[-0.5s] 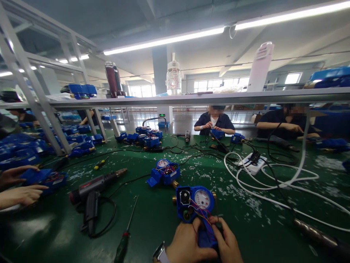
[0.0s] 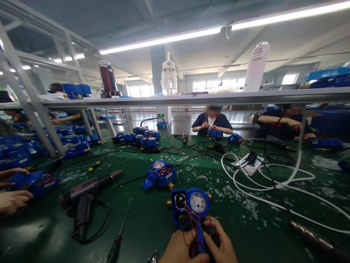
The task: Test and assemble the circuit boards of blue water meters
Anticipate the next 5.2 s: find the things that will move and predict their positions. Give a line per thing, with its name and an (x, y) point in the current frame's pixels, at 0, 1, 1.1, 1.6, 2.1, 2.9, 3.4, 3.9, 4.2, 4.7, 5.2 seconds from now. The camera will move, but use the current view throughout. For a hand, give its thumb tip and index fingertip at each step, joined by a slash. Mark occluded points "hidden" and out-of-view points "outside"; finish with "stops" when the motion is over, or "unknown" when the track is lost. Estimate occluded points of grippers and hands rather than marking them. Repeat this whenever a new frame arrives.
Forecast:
LCD circuit board in blue meter cover: (200, 240) (205, 242) (205, 242) (204, 244) (200, 250) (200, 252) (200, 252) (200, 250) (198, 247) stops
green-handled screwdriver: (211, 229) (213, 234) (213, 234) (211, 233) (209, 233) (213, 237) (211, 234) (210, 232) (227, 221) (225, 225) (227, 225)
left hand: (207, 261)/(204, 241) (201, 242)/(199, 240) (200, 243)/(199, 238) (202, 246)/(203, 230) outside/(205, 227) outside/(206, 232) outside/(205, 231) outside/(205, 233) outside/(202, 230) outside/(202, 232) outside/(201, 223)
right hand: (205, 232)/(203, 225) (206, 238)/(204, 223) (206, 239)/(203, 223) (206, 240)/(202, 224) (204, 245)/(197, 232) (204, 241)/(201, 237) (206, 242)/(202, 240) (208, 234)/(203, 235) (225, 220)/(220, 224) (217, 223)/(217, 228) (223, 223)/(217, 225)

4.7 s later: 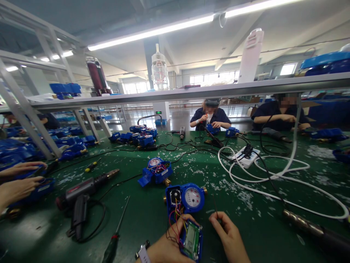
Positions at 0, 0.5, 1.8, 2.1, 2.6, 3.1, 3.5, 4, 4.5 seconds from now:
LCD circuit board in blue meter cover: (192, 240) (192, 240) (192, 240) (191, 241) (191, 241) (191, 241) (190, 241) (193, 250) outside
green-handled screwdriver: (218, 218) (221, 218) (214, 220) (216, 219) (211, 218) (217, 217) (211, 216) (227, 237) outside
left hand: outside/(196, 226) outside/(195, 216) outside/(195, 224) outside/(195, 223) outside/(194, 223) outside/(195, 221) outside/(197, 223) outside/(198, 230) outside/(207, 245)
right hand: (211, 216)/(211, 221) (216, 216)/(211, 217) (209, 222)/(206, 219) (210, 222)/(207, 220) (209, 221)/(206, 215) (213, 218)/(210, 216) (208, 220)/(205, 214) (226, 242)/(223, 231) outside

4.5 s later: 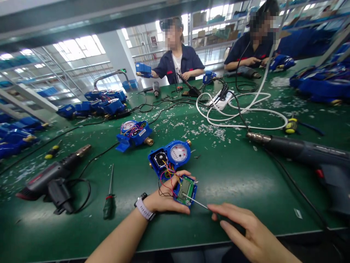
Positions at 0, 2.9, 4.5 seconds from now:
LCD circuit board in blue meter cover: (186, 191) (185, 198) (185, 189)
green-handled screwdriver: (211, 210) (206, 215) (228, 185)
gray and black AIRAJ heat gun: (314, 157) (314, 157) (331, 168)
left hand: (190, 216)/(190, 175) (191, 222)/(193, 186) (181, 190)/(185, 167)
right hand: (221, 219)/(206, 205) (224, 225)/(207, 221) (314, 179)/(312, 175)

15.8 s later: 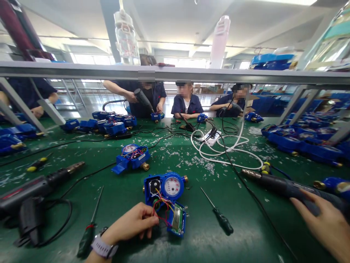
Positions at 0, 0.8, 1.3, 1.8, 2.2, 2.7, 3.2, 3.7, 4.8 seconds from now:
LCD circuit board in blue meter cover: (177, 220) (174, 219) (178, 220) (175, 225) (174, 228) (177, 228) (180, 223) stops
green-handled screwdriver: (218, 213) (218, 213) (218, 213) (218, 213) (215, 208) (204, 214) (193, 218) (193, 225) (193, 224)
left hand: (162, 219)/(156, 228) (169, 243)/(172, 207) (168, 203)/(176, 206) (178, 246)/(178, 207) (176, 255)/(177, 211) (173, 253)/(178, 212) (180, 243)/(182, 206) (177, 226)/(179, 206) (177, 235)/(181, 211)

